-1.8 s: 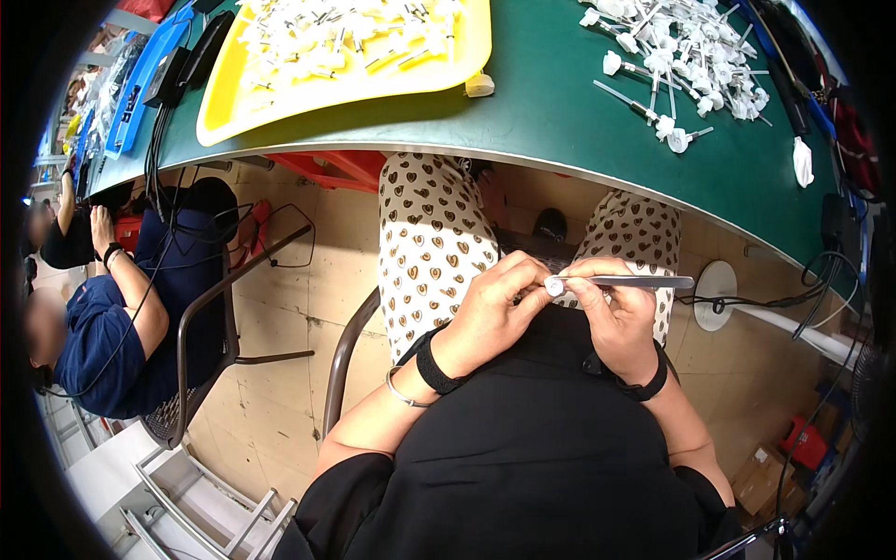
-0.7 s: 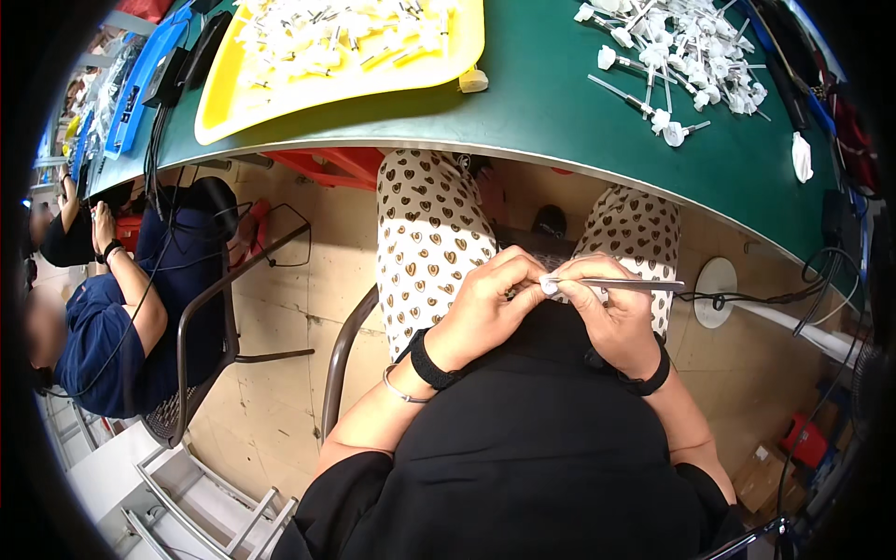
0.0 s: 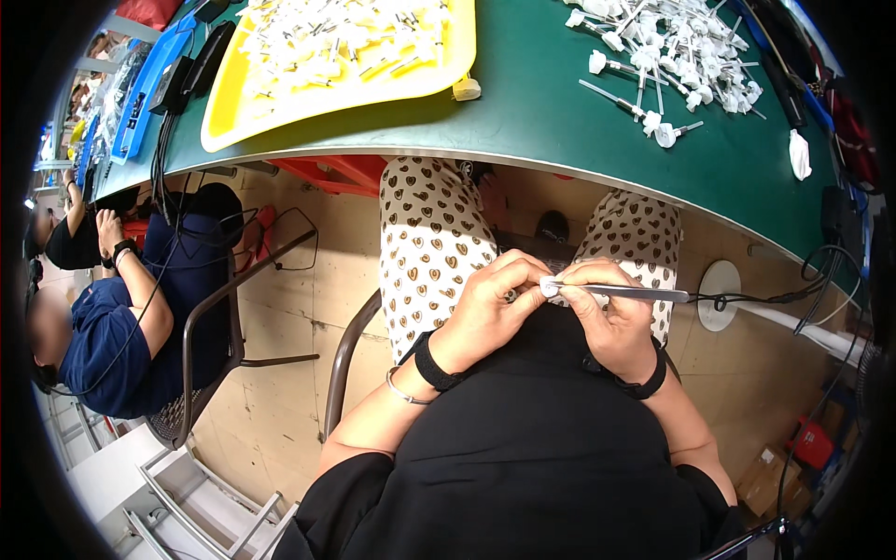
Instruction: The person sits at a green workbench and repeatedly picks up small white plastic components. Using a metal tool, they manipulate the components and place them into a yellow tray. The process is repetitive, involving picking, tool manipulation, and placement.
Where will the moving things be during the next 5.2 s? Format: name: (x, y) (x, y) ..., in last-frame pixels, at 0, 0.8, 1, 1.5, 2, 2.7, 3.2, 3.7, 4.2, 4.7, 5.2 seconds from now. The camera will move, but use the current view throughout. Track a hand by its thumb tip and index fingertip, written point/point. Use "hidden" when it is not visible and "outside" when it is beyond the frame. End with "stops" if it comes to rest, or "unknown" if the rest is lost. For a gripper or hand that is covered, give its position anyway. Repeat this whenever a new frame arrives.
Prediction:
metal tweezers: (626, 291) (630, 282) (647, 293) (649, 297) (643, 298) (660, 281) (633, 266) (638, 275) (630, 285) stops
white plastic component with stem: (549, 286) (540, 275) (515, 231) hidden hidden hidden hidden hidden hidden hidden hidden
white plastic component with stem: (466, 90) (466, 90) (466, 90) hidden hidden (540, 274) (552, 283) stops
left hand: (548, 291)/(547, 283) (532, 281)/(539, 260) (492, 223)/(503, 176) (422, 94)/(479, 63) (457, 98)/(476, 80) (549, 293)/(547, 255) (557, 300)/(552, 264) (555, 289)/(553, 278) (551, 291)/(549, 281) stops
right hand: (563, 289)/(564, 281) (576, 288)/(577, 276) (583, 290)/(588, 276) (587, 294)/(595, 282) (580, 299)/(590, 286) (608, 284)/(611, 264) (593, 276)/(584, 257) (584, 279)/(584, 261) (573, 280)/(573, 270) unknown

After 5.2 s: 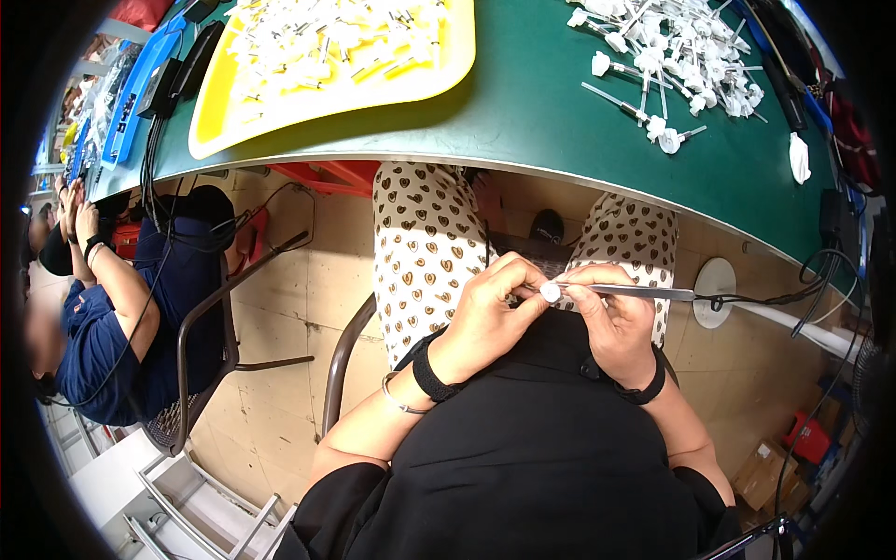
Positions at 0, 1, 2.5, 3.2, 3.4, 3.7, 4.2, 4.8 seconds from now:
metal tweezers: (629, 290) (627, 290) (626, 297) (623, 293) (625, 290) (622, 292) (607, 305) (623, 295)
right hand: (570, 287)/(569, 278) (569, 289)/(565, 286) (567, 294)/(565, 286) (565, 295)/(562, 288) (569, 292)/(563, 286) (565, 293)/(562, 290) (556, 300)/(557, 297) (566, 294)/(564, 284)

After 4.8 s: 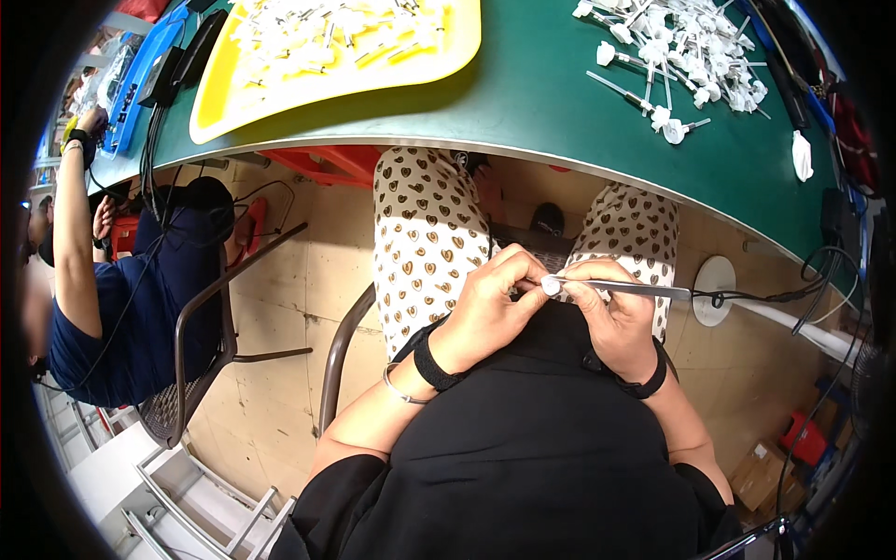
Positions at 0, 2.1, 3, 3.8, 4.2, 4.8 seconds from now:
metal tweezers: (626, 287) (644, 285) (656, 295) (645, 287) (639, 285) (635, 280)
white plastic component with stem: (648, 108) (648, 108) hidden (553, 269) stops
left hand: (549, 290)/(544, 284) (551, 285)/(549, 265) (614, 91)/(621, 78) (549, 279)/(554, 265) stops
right hand: (568, 285)/(566, 275) (586, 283)/(591, 267) (598, 290)/(606, 276) (587, 283)/(589, 262) (577, 277)/(580, 261) (579, 272)/(579, 264)

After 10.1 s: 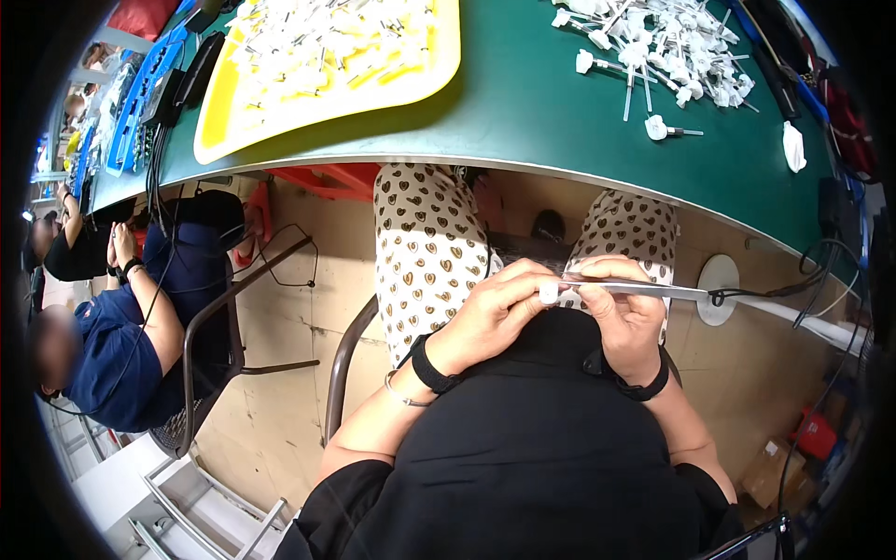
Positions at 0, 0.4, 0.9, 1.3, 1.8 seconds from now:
metal tweezers: (637, 288) (633, 302) (645, 299) (650, 303) (651, 307)
white plastic component with stem: (549, 291) (551, 287) (544, 274) hidden hidden
left hand: (553, 298)/(563, 284) (540, 288)/(556, 269) (528, 279)/(548, 241) outside (659, 144)/(657, 122)
right hand: (580, 290)/(583, 274) (568, 300)/(577, 287) (584, 295)/(589, 280) (586, 298)/(597, 282) (589, 301)/(601, 287)

